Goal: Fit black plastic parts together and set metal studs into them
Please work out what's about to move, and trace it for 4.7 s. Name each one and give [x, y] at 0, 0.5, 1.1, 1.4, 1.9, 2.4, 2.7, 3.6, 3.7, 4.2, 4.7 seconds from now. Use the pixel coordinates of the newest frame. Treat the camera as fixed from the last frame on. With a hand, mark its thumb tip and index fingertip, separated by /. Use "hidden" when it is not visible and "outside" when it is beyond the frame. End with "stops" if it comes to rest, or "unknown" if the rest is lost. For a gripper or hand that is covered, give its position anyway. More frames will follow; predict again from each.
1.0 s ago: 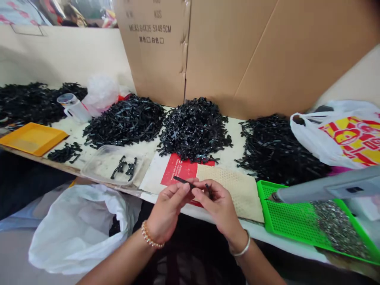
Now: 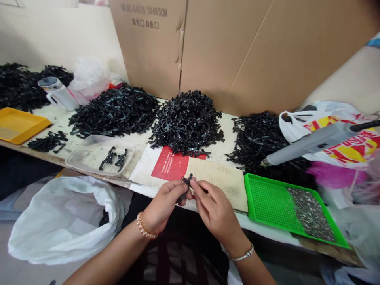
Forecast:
grey corded electric screwdriver: [309, 144] [309, 144] [309, 144] [309, 144] [309, 144] [309, 144] [309, 144] [309, 144] [309, 144] [309, 144] [337, 171]
flat black plastic strip: [186, 182] [190, 179] [176, 169] [197, 183] [201, 196] [205, 192] [206, 189] [196, 183] [184, 177] [197, 175] [217, 167]
thin black plastic arm: [191, 187] [195, 182] [180, 179] [200, 200] [203, 216] [205, 208] [205, 207] [195, 195] [191, 191] [203, 190] [216, 185]
forked black plastic piece: hidden hidden [207, 146] [199, 166] [202, 179] [209, 179] [210, 179] [207, 172] [203, 173] [203, 183] [220, 176]
left hand: [191, 185]/[191, 197] [196, 180]/[195, 193] [180, 170]/[182, 179] [201, 185]/[202, 197] [205, 197]/[205, 210] [214, 195]/[208, 205] [213, 192]/[207, 202] [201, 181]/[193, 172] [197, 178]/[189, 170] [202, 185]/[201, 185] [220, 175]/[221, 174]
right hand: [200, 197]/[191, 180] [202, 196]/[193, 182] [210, 153]/[204, 145] [201, 170]/[199, 158] [202, 184]/[199, 169] [210, 185]/[206, 170] [210, 184]/[206, 170] [207, 178]/[209, 165] [204, 178]/[207, 168] [202, 194]/[202, 175] [281, 170]/[302, 160]

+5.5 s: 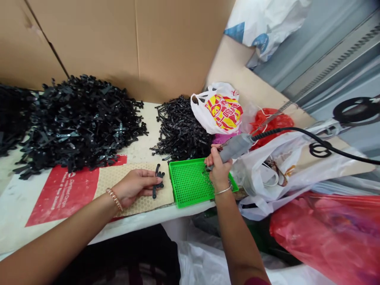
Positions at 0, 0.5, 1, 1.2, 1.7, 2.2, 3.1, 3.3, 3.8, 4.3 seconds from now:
grey corded electric screwdriver: [232, 150] [228, 148] [226, 149] [240, 150] [193, 144] [191, 146] [177, 143] [187, 147] [235, 154] [232, 153]
right hand: [213, 148]/[213, 147] [210, 149]/[209, 148] [208, 150]/[209, 149] [217, 145]/[218, 141] [175, 142]/[176, 141] [173, 144]/[175, 142] [156, 148]/[161, 147] [169, 148]/[172, 142] [216, 151]/[217, 150] [214, 152]/[214, 150]

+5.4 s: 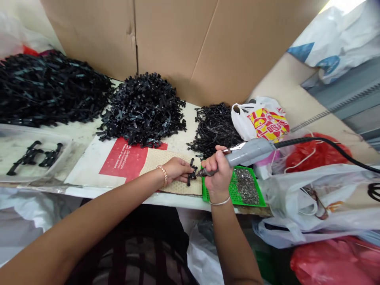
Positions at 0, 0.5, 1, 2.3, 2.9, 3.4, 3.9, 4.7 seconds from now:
grey corded electric screwdriver: [243, 155] [239, 156] [239, 158] [228, 162] [279, 169] [274, 168] [271, 167] [282, 166]
right hand: [219, 151]/[217, 149] [217, 152]/[216, 151] [218, 153]/[217, 152] [206, 162]/[207, 155] [258, 163]/[256, 162] [253, 163]/[252, 161] [250, 163]/[250, 160] [256, 155]/[253, 151]

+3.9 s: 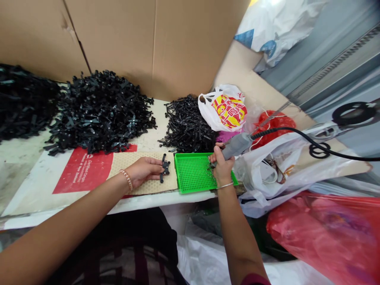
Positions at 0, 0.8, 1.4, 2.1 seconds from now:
grey corded electric screwdriver: [233, 147] [234, 144] [199, 139] [196, 140]
flat black plastic strip: [164, 160] [160, 159] [156, 159] [157, 159]
forked black plastic piece: [166, 168] [163, 168] [159, 167] [160, 167]
right hand: [216, 147]/[217, 145] [212, 138]/[212, 136] [177, 137]/[181, 137] [174, 140]/[177, 139]

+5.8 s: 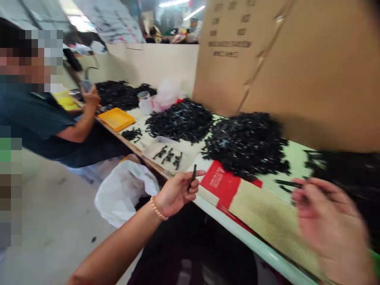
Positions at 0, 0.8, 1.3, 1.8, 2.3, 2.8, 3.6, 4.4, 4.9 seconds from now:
flat black plastic strip: [193, 177] [238, 214] [239, 206] [236, 202] [226, 186] [222, 184] [226, 187] [243, 205] [259, 224]
thin black plastic arm: hidden [244, 218] [244, 209] [241, 206] [234, 201] [227, 195] [230, 199] [253, 226] [263, 246]
forked black plastic piece: hidden hidden hidden hidden hidden [247, 175] [258, 169] [251, 197] [256, 207]
left hand: [196, 173]/[203, 173] [244, 228]/[244, 230] [241, 214]/[241, 212] [238, 211]/[239, 216] [232, 190]/[227, 202] [225, 186]/[220, 196] [228, 188]/[221, 199] [250, 211]/[247, 218] [264, 228]/[255, 238]

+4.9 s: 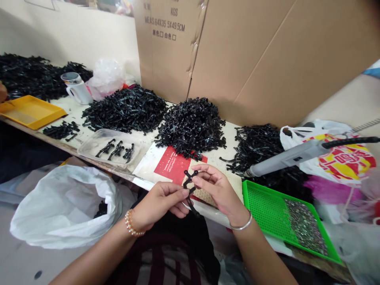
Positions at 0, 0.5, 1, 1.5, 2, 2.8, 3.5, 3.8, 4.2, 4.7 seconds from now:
grey corded electric screwdriver: [288, 158] [288, 158] [288, 158] [288, 158] [288, 158] [354, 187] outside [372, 218] [367, 216] outside
flat black plastic strip: [190, 191] [190, 189] [188, 188] [175, 176] [179, 175] [237, 173] [241, 183] [241, 182] [240, 182] [238, 182]
thin black plastic arm: [192, 207] [191, 203] [192, 203] [185, 185] [190, 185] [236, 193] [237, 200] stops
forked black plastic piece: [189, 177] [191, 177] [190, 177] [182, 179] [187, 179] [240, 184] [242, 193] stops
left hand: [192, 192]/[189, 203] [193, 190]/[189, 200] [193, 188]/[187, 197] [183, 182]/[180, 182] [190, 184]/[184, 188] [246, 187]/[239, 184] [249, 196]/[242, 193] stops
right hand: [194, 180]/[193, 170] [194, 181]/[194, 172] [192, 180]/[193, 172] [185, 189]/[187, 183] [190, 192]/[190, 185] [311, 180]/[313, 171] [333, 205]/[324, 203] [325, 202]/[318, 200] [320, 201]/[315, 203] [352, 185]/[329, 178]

